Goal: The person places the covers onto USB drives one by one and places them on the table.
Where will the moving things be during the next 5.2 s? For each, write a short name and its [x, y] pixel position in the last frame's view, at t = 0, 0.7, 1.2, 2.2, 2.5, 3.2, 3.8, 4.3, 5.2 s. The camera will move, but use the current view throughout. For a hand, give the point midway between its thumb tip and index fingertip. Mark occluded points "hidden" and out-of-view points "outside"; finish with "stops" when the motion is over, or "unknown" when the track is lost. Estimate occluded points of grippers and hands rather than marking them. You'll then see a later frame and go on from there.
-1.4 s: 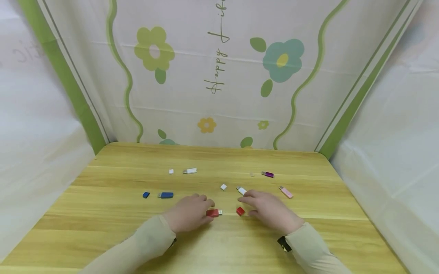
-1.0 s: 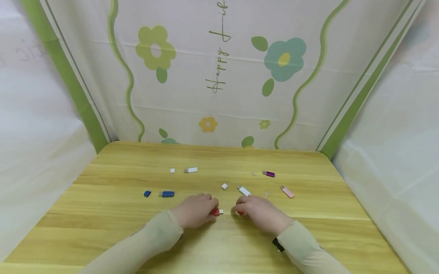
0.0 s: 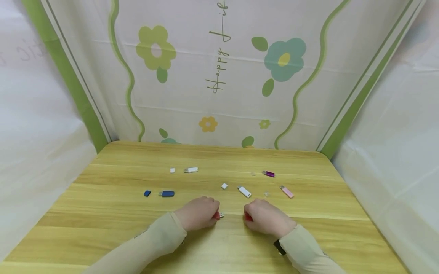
red USB drive: [217, 216] [214, 208] [213, 203] [209, 201] [208, 200] [210, 200] [214, 199] [215, 198] [219, 198]
red USB cap: [248, 218] [245, 206] [243, 205] [241, 198] [235, 196] [229, 200] [228, 199] [227, 198] [231, 198]
left hand: [214, 220] [214, 214] [213, 208] [210, 206] [209, 205] [212, 204] [216, 201] [219, 203] [218, 205]
right hand: [248, 223] [243, 212] [239, 209] [237, 200] [232, 200] [230, 197] [228, 198] [226, 200] [229, 202]

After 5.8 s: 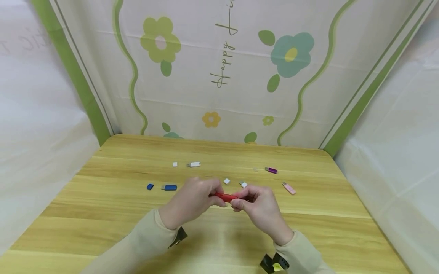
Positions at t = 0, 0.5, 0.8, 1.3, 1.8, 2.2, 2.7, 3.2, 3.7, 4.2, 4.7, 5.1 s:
red USB drive: [224, 197] [225, 198] [224, 198] [225, 195] [237, 171] [237, 166] [229, 160] [225, 158] stops
red USB cap: [235, 199] [236, 199] [234, 200] [233, 197] [244, 172] [243, 166] [234, 160] stops
left hand: [223, 205] [223, 206] [224, 205] [223, 200] [215, 204] [203, 212] [202, 213] [205, 208] [215, 196] [228, 181] [229, 185] [228, 188]
right hand: [232, 202] [228, 201] [227, 203] [227, 199] [239, 176] [240, 170] [231, 163] [227, 160] [232, 158] [245, 178] [247, 192] [247, 191]

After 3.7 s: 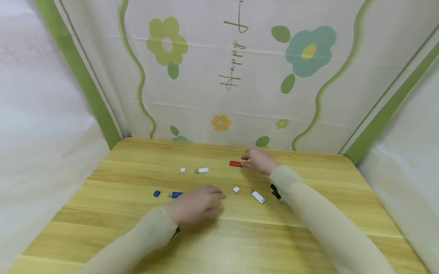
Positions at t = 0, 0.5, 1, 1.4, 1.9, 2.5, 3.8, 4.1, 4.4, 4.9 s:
white USB drive: [258, 196] [258, 196] [258, 196] [258, 196] [258, 203] [258, 210] [246, 246] stops
white USB cap: [236, 190] [236, 190] [237, 190] [237, 192] [235, 197] [230, 206] [228, 238] [229, 237] [232, 238] [234, 236]
left hand: [223, 206] [237, 189] [238, 194] [238, 196] [235, 202] [231, 212] [230, 244] [231, 243] [233, 244] [234, 243]
right hand: [242, 164] [256, 187] [258, 202] [258, 201] [258, 205] [257, 212] [244, 246] stops

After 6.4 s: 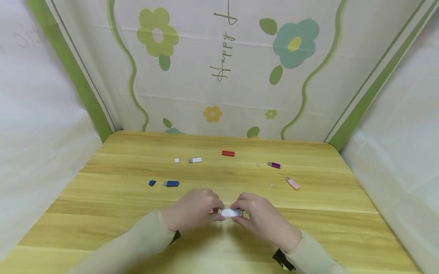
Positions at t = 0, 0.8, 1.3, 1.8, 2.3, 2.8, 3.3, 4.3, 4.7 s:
white USB drive: [234, 213] [230, 180] [227, 168] [227, 163] stops
white USB cap: [224, 213] [224, 180] [222, 168] [223, 163] [224, 163] [223, 163] [223, 164] hidden hidden
left hand: [223, 218] [224, 184] [220, 170] [221, 165] [221, 160] [221, 158] [222, 158] [224, 164] [243, 166]
right hand: [231, 218] [229, 183] [226, 171] [227, 166] [228, 166] [228, 166] [228, 166] [245, 163] [267, 163]

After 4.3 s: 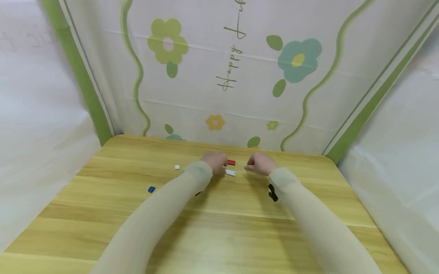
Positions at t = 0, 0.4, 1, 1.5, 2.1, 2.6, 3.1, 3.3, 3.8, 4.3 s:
purple USB drive: hidden hidden [276, 173] [275, 175] [275, 176] [275, 175] [271, 184] [263, 194] [242, 219] [238, 227]
clear USB cap: [260, 175] [260, 175] hidden hidden hidden hidden [248, 179] [241, 189] [228, 218] [225, 226]
left hand: [225, 172] [245, 174] [261, 175] [262, 176] [259, 178] [256, 177] [247, 183] [241, 193] [227, 221] [226, 229]
right hand: [247, 171] [268, 172] [274, 176] [276, 178] [277, 180] [275, 180] [269, 189] [261, 199] [241, 221] [234, 232]

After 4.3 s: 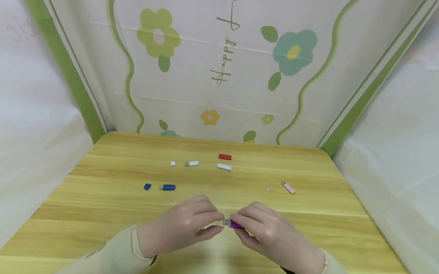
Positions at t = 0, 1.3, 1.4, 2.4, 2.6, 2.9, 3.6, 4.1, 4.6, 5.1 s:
purple USB drive: [235, 224] [235, 225] [235, 226] [232, 223] [231, 223] [232, 225] [231, 224] [236, 209] [236, 203] [232, 190]
clear USB cap: [222, 223] [226, 225] [226, 225] [225, 223] [225, 224] [226, 226] [226, 225] [227, 209] [227, 203] [225, 190]
left hand: [223, 226] [225, 228] [226, 230] [225, 228] [224, 229] [225, 230] [225, 228] [227, 214] [224, 206] [228, 196]
right hand: [231, 229] [233, 231] [232, 232] [233, 228] [231, 229] [231, 232] [230, 230] [232, 215] [231, 207] [228, 195]

